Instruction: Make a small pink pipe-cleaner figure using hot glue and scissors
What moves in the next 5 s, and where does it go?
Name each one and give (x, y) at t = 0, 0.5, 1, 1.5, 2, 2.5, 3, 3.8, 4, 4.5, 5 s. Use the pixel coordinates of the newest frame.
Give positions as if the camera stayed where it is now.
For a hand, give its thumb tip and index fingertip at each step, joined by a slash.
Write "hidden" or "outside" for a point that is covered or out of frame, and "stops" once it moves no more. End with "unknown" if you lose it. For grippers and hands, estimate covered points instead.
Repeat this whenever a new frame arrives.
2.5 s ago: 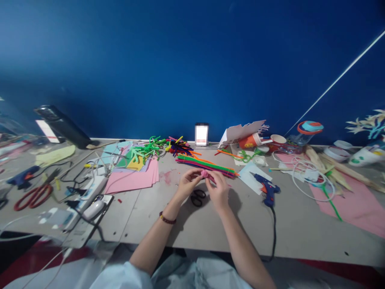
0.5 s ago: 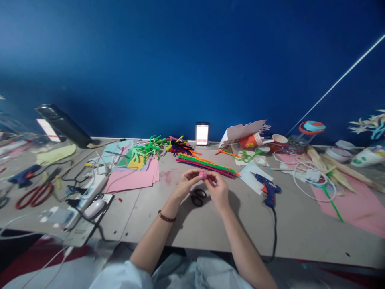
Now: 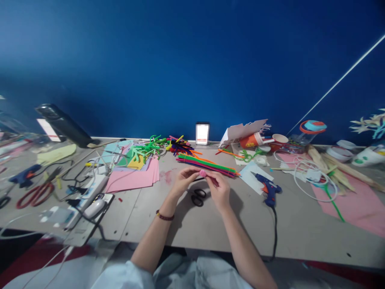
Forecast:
right hand: (208, 178)/(205, 175) (208, 177)/(204, 175) (206, 177)/(206, 175) (207, 176)/(207, 176) (208, 176)/(207, 174) (207, 176)/(206, 175) (205, 176)/(204, 175) (205, 178)/(203, 179) (205, 178)/(202, 178) (206, 180)/(203, 179) (204, 184)/(202, 182)

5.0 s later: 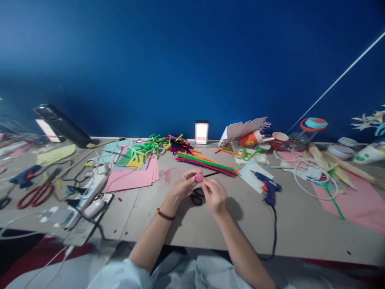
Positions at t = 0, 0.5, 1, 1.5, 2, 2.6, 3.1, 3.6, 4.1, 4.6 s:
pink pipe-cleaner figure: (200, 177) (199, 177) (200, 177) (200, 178) (201, 176) (199, 181) (202, 184) stops
left hand: (196, 179)/(198, 173) (198, 180)/(199, 176) (195, 176)/(197, 172) (196, 177)/(197, 177) (200, 178)/(201, 174) (199, 172)/(202, 169) (201, 174)/(200, 171) stops
right hand: (204, 183)/(201, 181) (203, 183)/(200, 181) (203, 182)/(201, 181) (204, 182)/(200, 180) (205, 181)/(204, 177) (206, 176)/(204, 172) (208, 175)/(206, 172) (206, 175)/(204, 172) (206, 175)/(206, 168) (207, 175)/(206, 172)

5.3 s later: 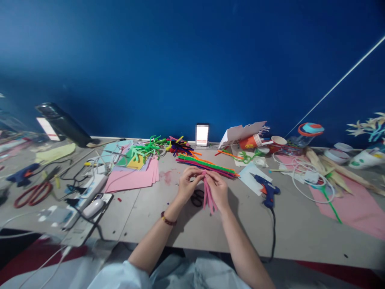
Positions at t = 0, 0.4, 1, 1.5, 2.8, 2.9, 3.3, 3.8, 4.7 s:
pink pipe-cleaner figure: (207, 187) (211, 188) (210, 185) (205, 176) (205, 177) (205, 177) (205, 177) (210, 183) (208, 187)

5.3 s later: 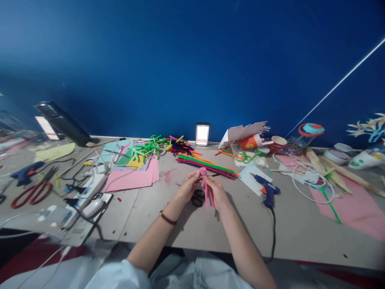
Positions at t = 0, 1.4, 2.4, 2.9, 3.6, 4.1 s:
left hand: (200, 173)/(204, 172) (206, 177)/(206, 180) (205, 180)/(203, 183) (206, 181)/(204, 183) (205, 175)/(205, 177) (203, 175)/(202, 174)
right hand: (205, 178)/(204, 180) (211, 174)/(208, 173) (211, 174)/(207, 168) (208, 175)/(206, 172) (209, 175)/(206, 174) (201, 179)/(203, 182)

